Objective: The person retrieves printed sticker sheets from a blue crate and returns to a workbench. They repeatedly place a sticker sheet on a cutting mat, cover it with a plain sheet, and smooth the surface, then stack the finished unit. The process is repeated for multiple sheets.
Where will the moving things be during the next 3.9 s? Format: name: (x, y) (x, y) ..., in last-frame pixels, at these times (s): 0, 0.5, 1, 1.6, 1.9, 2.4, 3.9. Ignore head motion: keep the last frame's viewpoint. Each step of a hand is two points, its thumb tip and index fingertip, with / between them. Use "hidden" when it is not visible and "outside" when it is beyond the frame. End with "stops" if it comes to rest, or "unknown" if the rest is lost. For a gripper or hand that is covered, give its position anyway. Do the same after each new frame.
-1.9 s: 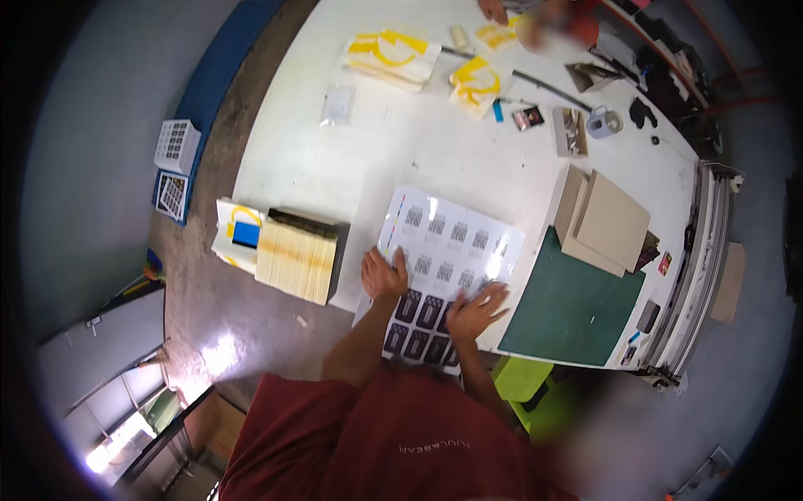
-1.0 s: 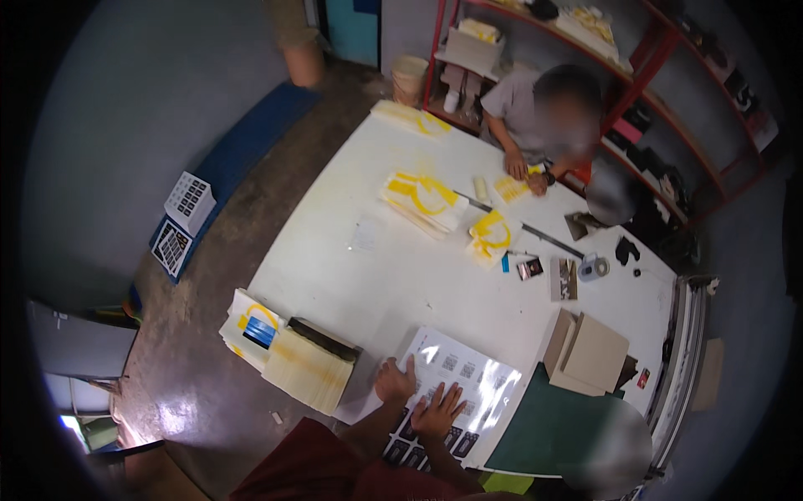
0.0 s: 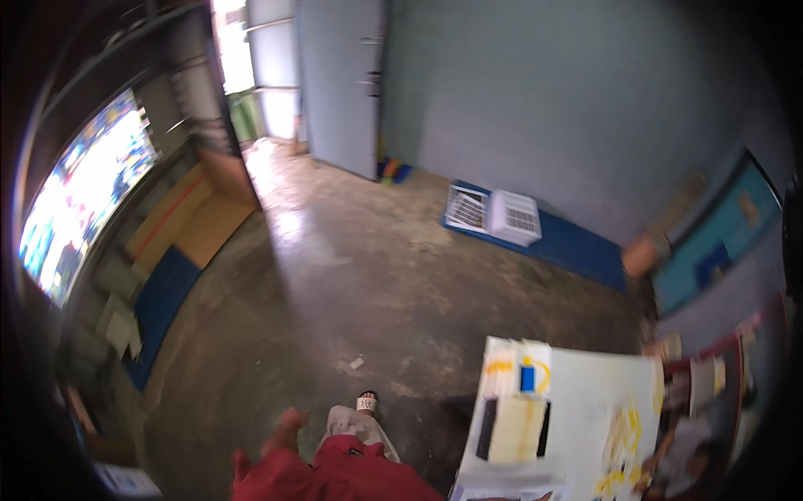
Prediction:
left hand: (308, 413)/(293, 414) (442, 348)/(434, 350) (499, 300)/(491, 307) (535, 258)/(530, 267) (540, 241)/(536, 249) (501, 230)/(497, 233) (505, 226)/(502, 232)
right hand: (544, 488)/(549, 493) (482, 356)/(492, 352) (506, 289)/(509, 289) (522, 320)/(522, 326) (521, 326)/(519, 333) (535, 249)/(539, 256) (532, 250)/(525, 259)

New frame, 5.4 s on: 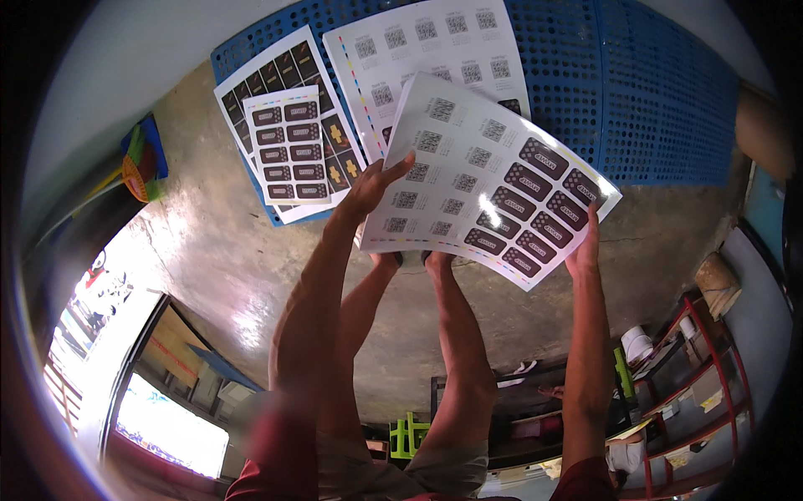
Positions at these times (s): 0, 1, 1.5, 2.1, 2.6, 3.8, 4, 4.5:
stack of white sticker sheets with QR codes and dark labels: (487, 185) (471, 194) (489, 142) (487, 192) (466, 165) (489, 265) outside outside
left hand: (411, 157)/(409, 161) (297, 154)/(315, 132) (221, 122)/(294, 88) (229, 128)/(323, 122) (328, 182)/(305, 136) (344, 261)/(336, 215) (307, 415)/(301, 373) (424, 500)/(437, 472)
right hand: (595, 206)/(575, 194) (648, 197)/(612, 151) (676, 144)/(617, 112) (679, 171)/(615, 152) (592, 194)/(613, 154) (570, 304)/(588, 263) (547, 462)/(568, 432) outside/(401, 491)

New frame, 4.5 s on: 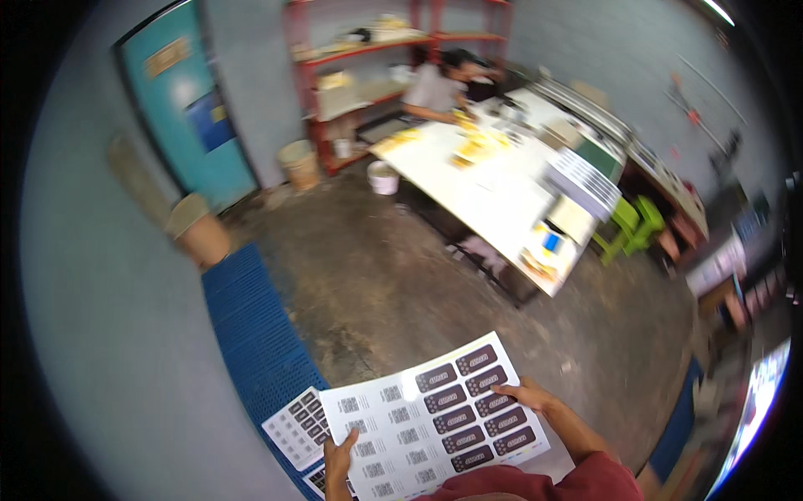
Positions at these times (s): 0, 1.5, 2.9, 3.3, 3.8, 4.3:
stack of white sticker sheets with QR codes and dark labels: (433, 420) (642, 230) (577, 182) (586, 175) (581, 183) (578, 178)
left hand: (354, 432)/(351, 428) (617, 208)/(608, 212) (541, 160)/(531, 165) (539, 152)/(528, 151) (550, 160)/(539, 168) (553, 182)/(549, 191)
right hand: (493, 391)/(495, 393) (664, 251)/(660, 255) (598, 200)/(598, 210) (603, 199)/(607, 217) (600, 203)/(593, 212) (575, 167)/(573, 172)

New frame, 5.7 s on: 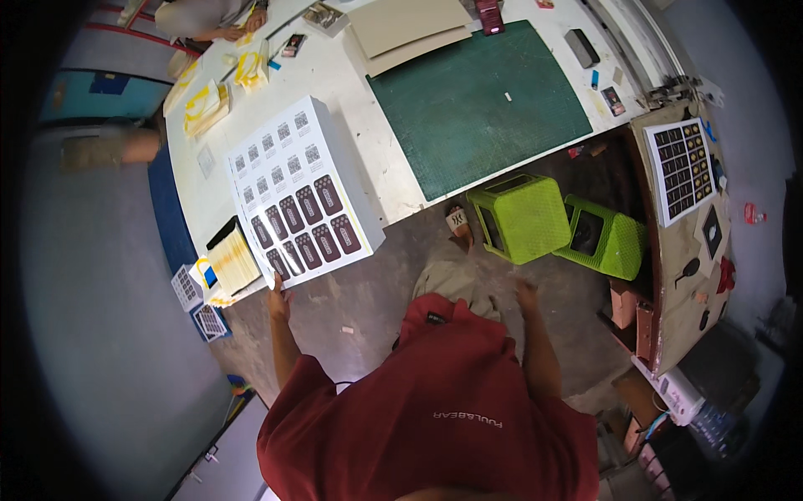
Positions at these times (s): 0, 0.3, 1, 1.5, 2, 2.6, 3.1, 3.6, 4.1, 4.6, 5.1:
black and yellow printed sticker sheet: (681, 169) (681, 169) (681, 169) (681, 169) (681, 169) (681, 169) (681, 169) (677, 159) (674, 156) (723, 183) (641, 53)
lime green plastic stool: (521, 219) (521, 219) (526, 190) (510, 218) (504, 201) (497, 179) (524, 171) stops
left hand: (276, 273)/(279, 274) (284, 290)/(289, 293) (330, 272)/(312, 288) (470, 149)/(443, 139) (478, 145)/(451, 140) (475, 137)/(448, 132) (477, 135)/(453, 127) (475, 138)/(453, 131) (464, 140)/(443, 135) (467, 129)/(445, 120) (612, 120)/(599, 91)
right hand: (517, 277)/(514, 279) (584, 336)/(585, 336) (567, 182)/(570, 177) (525, 192)/(526, 179) (518, 184)/(519, 170) (509, 177)/(505, 162) (620, 158)/(626, 147) (651, 165)/(664, 154) (657, 168)/(662, 159) (734, 184)/(731, 183) (625, 103)/(628, 88)

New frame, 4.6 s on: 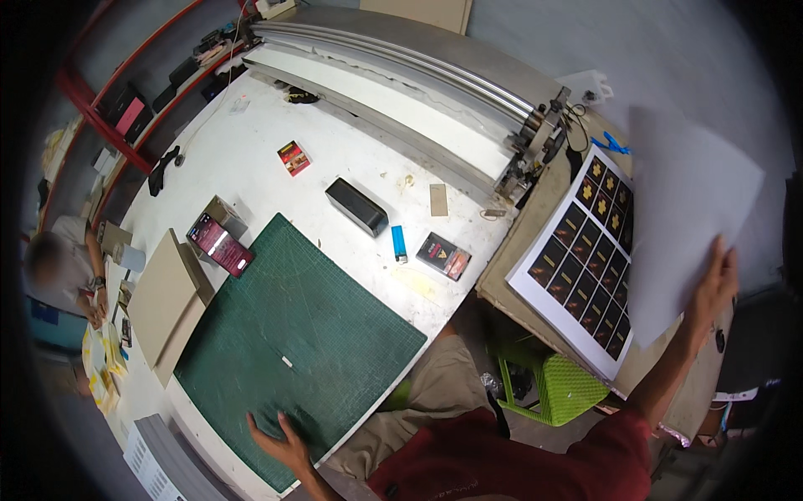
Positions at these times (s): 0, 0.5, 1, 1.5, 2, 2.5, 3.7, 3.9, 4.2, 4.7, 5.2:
black and yellow printed sticker sheet: (688, 219) (434, 156) (332, 368) (339, 319) outside (513, 9) (264, 384) (243, 421) (298, 388) (278, 392) (288, 384)
plain tan cardboard sheet: (161, 297) (161, 297) (161, 297) (161, 297) (161, 297) (161, 297) (161, 297) (161, 297) (161, 297) (163, 302) (176, 323)
left hand: (276, 417)/(250, 416) (409, 390)/(374, 326) (303, 446)/(297, 438) (319, 437)/(306, 425) (381, 357)/(371, 329) (440, 131)/(426, 126) (248, 475)/(208, 446) (264, 482)/(212, 461) (270, 444)/(243, 433) (275, 424)/(254, 415) (309, 414)/(290, 405)
right hand: (721, 239)/(712, 235) (424, 337)/(406, 312) (413, 347)/(423, 345) (443, 332)/(442, 312) (637, 44)/(636, 43) (562, 24)/(565, 28) (378, 309)/(333, 320) (243, 342)/(211, 321) (277, 303)/(261, 291) (190, 307)/(178, 300) (185, 323)/(176, 318)

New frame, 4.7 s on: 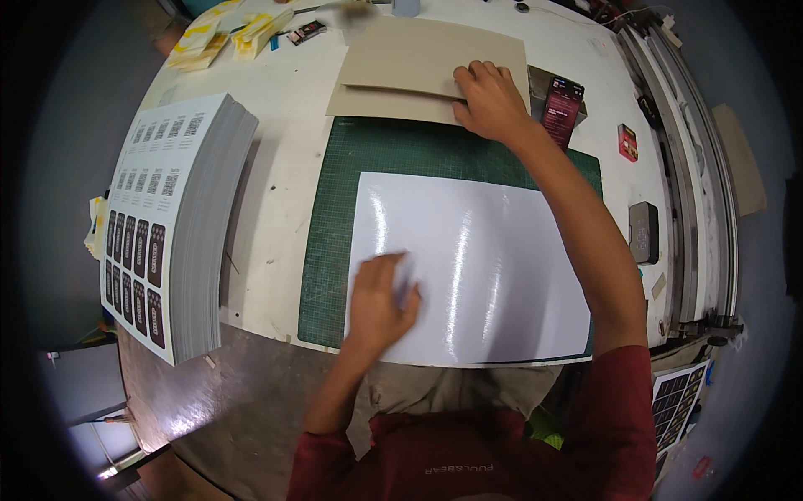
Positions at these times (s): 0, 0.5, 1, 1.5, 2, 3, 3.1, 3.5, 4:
black and yellow printed sticker sheet: (470, 269) (475, 270) (486, 278) (479, 279) stops
plain tan cardboard sheet: (433, 60) (503, 107) (565, 250) (534, 270) (536, 271) (536, 270) (536, 272) (536, 277) (531, 278)
left hand: (410, 285)/(404, 255) (447, 309)/(443, 284) (456, 305)/(450, 282) (491, 333)/(487, 291) (490, 332)/(485, 295) (490, 331)/(485, 296) (491, 331)/(485, 295) (488, 331)/(484, 295) (360, 317)/(328, 317)
right hand: (466, 102)/(463, 83) (538, 130)/(541, 115) (623, 243)/(627, 224) (580, 243)/(583, 230) (583, 247)/(588, 233) (581, 249)/(586, 235) (582, 251)/(586, 238) (538, 319)/(545, 303) (519, 326)/(528, 313)

